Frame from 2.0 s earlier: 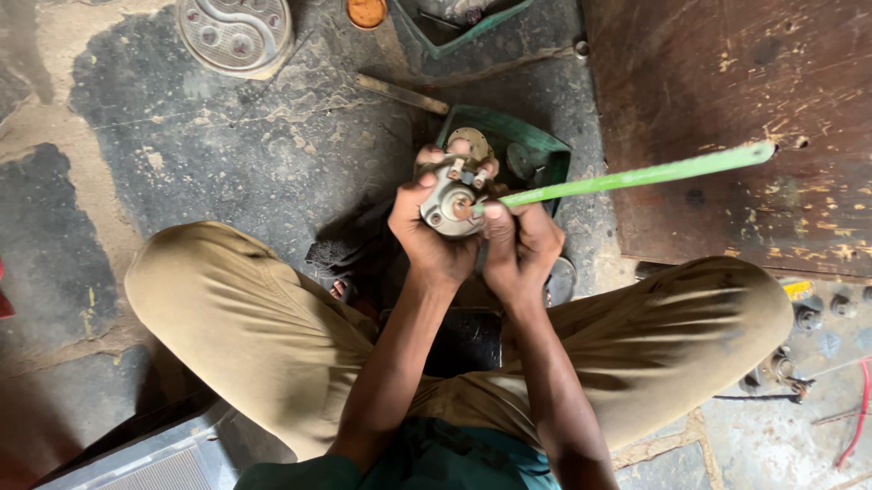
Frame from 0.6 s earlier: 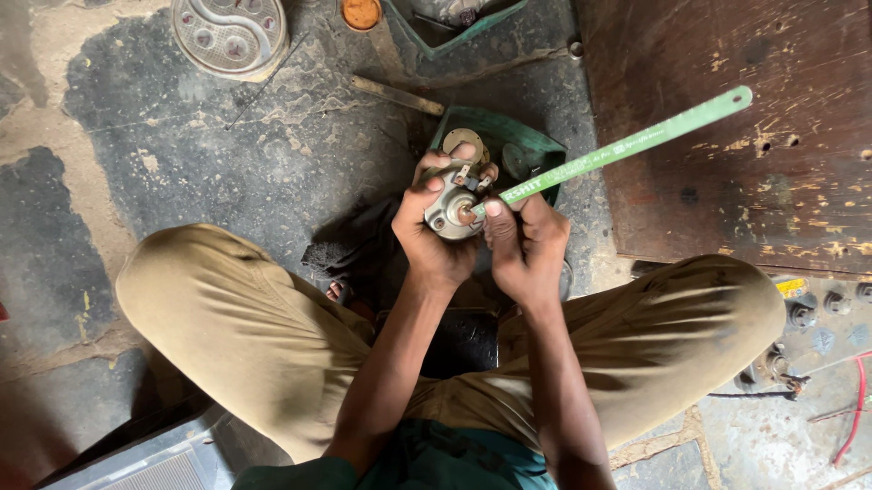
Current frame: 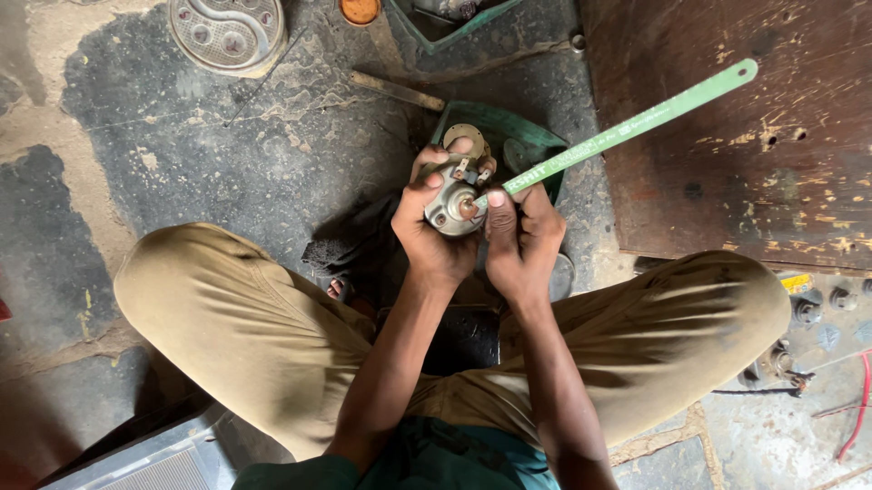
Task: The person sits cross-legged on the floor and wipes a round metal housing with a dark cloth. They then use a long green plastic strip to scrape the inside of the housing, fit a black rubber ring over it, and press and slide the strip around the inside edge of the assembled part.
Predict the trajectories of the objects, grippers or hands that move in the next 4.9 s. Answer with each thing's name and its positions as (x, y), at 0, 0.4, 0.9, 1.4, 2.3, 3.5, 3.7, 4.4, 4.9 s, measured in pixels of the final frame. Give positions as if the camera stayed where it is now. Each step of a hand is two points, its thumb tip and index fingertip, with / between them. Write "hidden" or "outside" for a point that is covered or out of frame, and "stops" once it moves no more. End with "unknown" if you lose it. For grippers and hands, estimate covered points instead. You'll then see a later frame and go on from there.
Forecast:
green hacksaw blade: (616, 135) (611, 136) (593, 126) (590, 134) (669, 158) (845, 255) (857, 265) (836, 252) (831, 246)
round metal housing with terminals: (456, 197) (456, 196) (453, 194) (451, 196) (445, 218) (456, 172) (464, 184) (579, 187) (563, 150)
left hand: (431, 178)/(441, 157) (427, 176)/(438, 157) (428, 175)/(432, 157) (422, 177)/(425, 162) (414, 203)/(414, 174) (465, 178)/(463, 164) (472, 186)/(474, 171) (545, 205)/(534, 208) (541, 187)/(540, 178)
right hand: (495, 186)/(498, 207) (496, 188)/(496, 205) (490, 184)/(489, 202) (485, 188)/(479, 200) (569, 177)/(558, 193) (776, 259)/(742, 283) (791, 255)/(750, 276) (755, 255)/(719, 262) (751, 248)/(714, 257)

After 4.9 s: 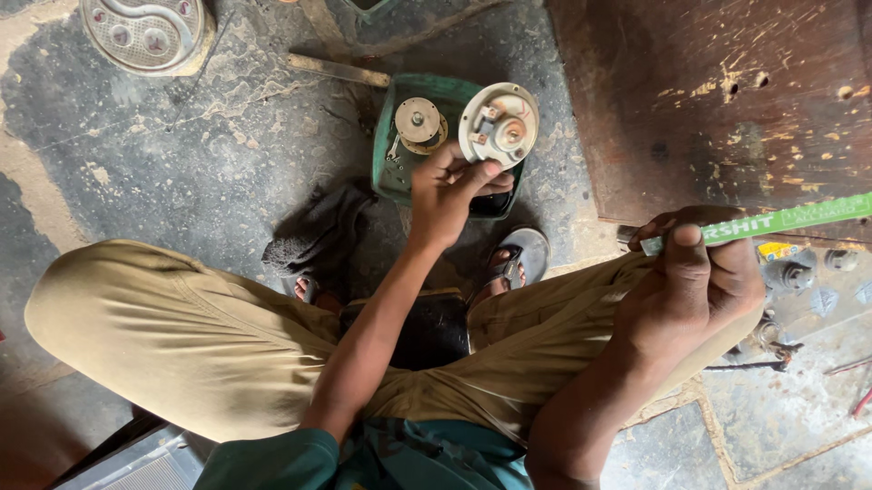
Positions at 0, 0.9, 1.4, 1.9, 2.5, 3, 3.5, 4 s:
green hacksaw blade: (788, 219) (799, 220) (790, 217) (786, 216) (794, 205) (795, 204) (787, 197) (785, 200)
round metal housing with terminals: (499, 125) (528, 169) (414, 151) (418, 181) (423, 128) (417, 122) (416, 115) (416, 115)
black plastic horn housing: (493, 201) (493, 201) (493, 201) (493, 201) (493, 201) (493, 201) (490, 187) (448, 153)
left hand: (493, 165)/(492, 154) (498, 194)/(499, 193) (393, 160)/(409, 143) (411, 178)/(418, 172) (406, 126)/(407, 109) (401, 108)/(393, 103) (499, 198)/(491, 168) (437, 140)/(429, 132)
right hand: (696, 226)/(664, 236) (687, 234)/(660, 241) (678, 228)/(651, 243) (673, 227)/(649, 238) (668, 222)/(642, 232) (665, 221)/(640, 228) (656, 214)/(632, 225) (665, 214)/(639, 228)

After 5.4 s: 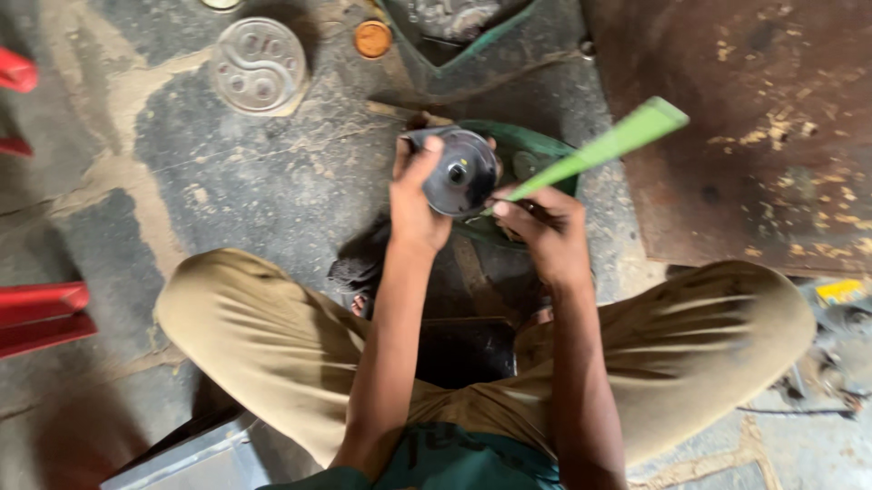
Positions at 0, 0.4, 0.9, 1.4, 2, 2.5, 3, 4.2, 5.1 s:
green hacksaw blade: (586, 158) (579, 189) (610, 217) (623, 212) (616, 213) (620, 196) (608, 197) (585, 222) (590, 231)
black plastic horn housing: (456, 171) (442, 201) (450, 214) (452, 217) (454, 212) (452, 212) (451, 210) (440, 207) (431, 208)
left hand: (434, 142)/(439, 128) (422, 179)/(419, 141) (426, 190)/(427, 151) (429, 189)/(433, 153) (430, 191)/(434, 160) (436, 186)/(444, 165) (434, 182)/(443, 169) (421, 184)/(429, 168) (437, 188)/(422, 159)
right hand: (499, 207)/(500, 196) (502, 192)/(503, 185) (503, 206)/(512, 203) (508, 206)/(514, 204) (506, 203)/(514, 197) (506, 200)/(515, 192) (501, 200)/(507, 199) (483, 202)/(495, 200) (476, 203)/(483, 197)

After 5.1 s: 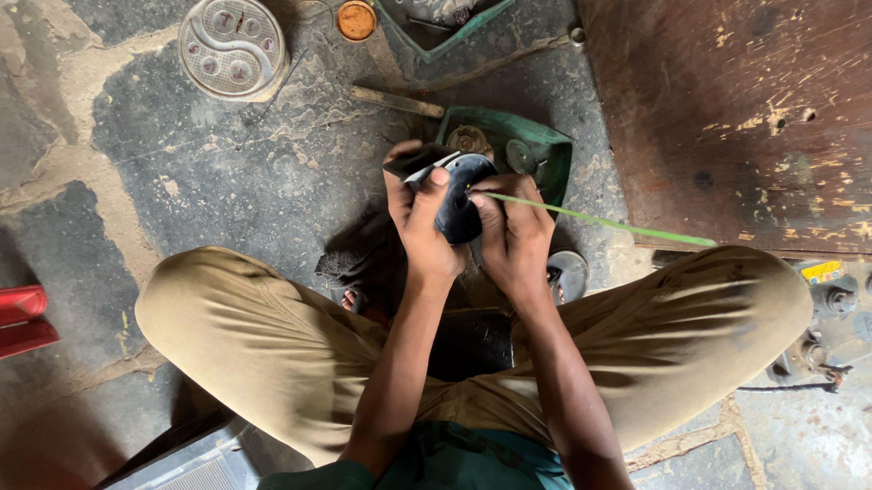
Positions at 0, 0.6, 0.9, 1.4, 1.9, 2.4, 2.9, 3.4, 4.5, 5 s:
green hacksaw blade: (594, 219) (600, 211) (607, 206) (609, 202) (608, 198) (610, 203) (609, 203) (599, 206) (609, 207) (612, 207)

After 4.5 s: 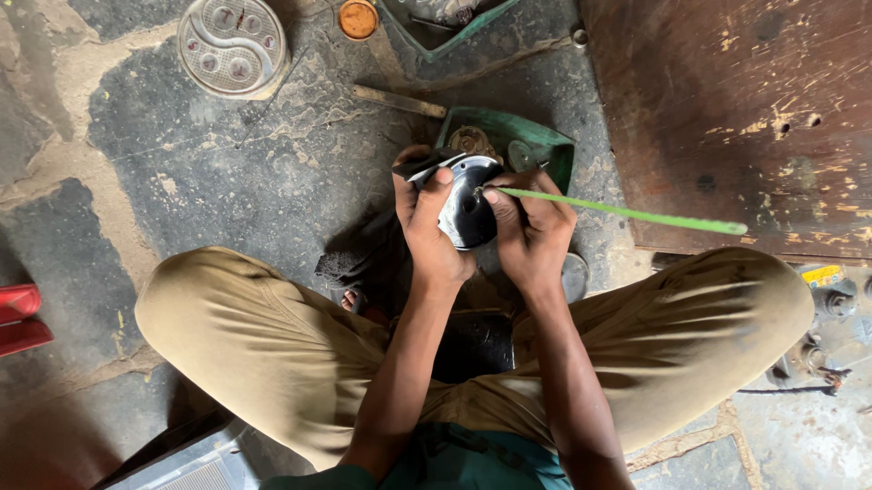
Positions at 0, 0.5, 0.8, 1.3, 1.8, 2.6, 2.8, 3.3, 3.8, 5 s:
green hacksaw blade: (613, 210) (617, 209) (615, 206) (611, 209) (623, 191) (620, 190) (611, 175) (608, 183) (613, 191) (615, 188)

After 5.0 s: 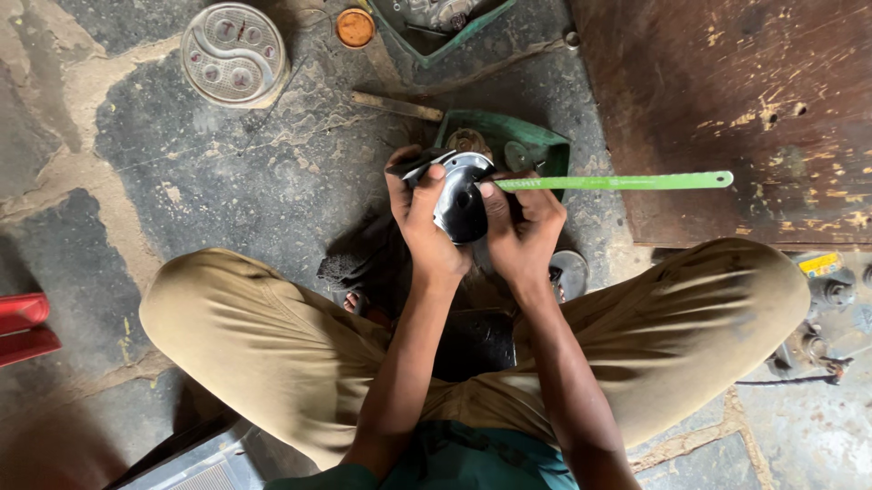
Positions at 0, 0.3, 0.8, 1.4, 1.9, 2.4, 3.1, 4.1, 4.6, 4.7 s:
green hacksaw blade: (609, 182) (607, 192) (558, 121) (496, 178) (441, 228) (440, 280) (480, 215) hidden hidden hidden
black plastic horn housing: (461, 197) (462, 198) (414, 189) (423, 187) (439, 175) (438, 180) (448, 176) (446, 158) (446, 158) hidden
black horn housing with tan gasket ring: hidden hidden hidden (506, 213) (506, 213) (506, 213) hidden (500, 212) (518, 179) (494, 165)
dark cloth: (358, 256) (358, 256) (358, 256) (351, 261) (529, 166) (364, 307) (460, 261) hidden hidden hidden
left hand: (434, 172)/(421, 150) (435, 173)/(422, 150) (333, 185)/(355, 138) (320, 181)/(370, 130) (400, 167)/(410, 132) (391, 187)/(401, 145) (441, 169)/(426, 131) (500, 209)/(500, 183) (516, 186)/(503, 168) (487, 168)/(460, 158)
right hand: (482, 185)/(490, 184) (479, 190)/(486, 188) (500, 200)/(494, 174) (412, 250)/(414, 237) (462, 221)/(469, 196) (444, 221)/(441, 212) (476, 207)/(479, 198) (414, 250)/(427, 242) (428, 249)/(437, 243) (460, 232)/(463, 236)

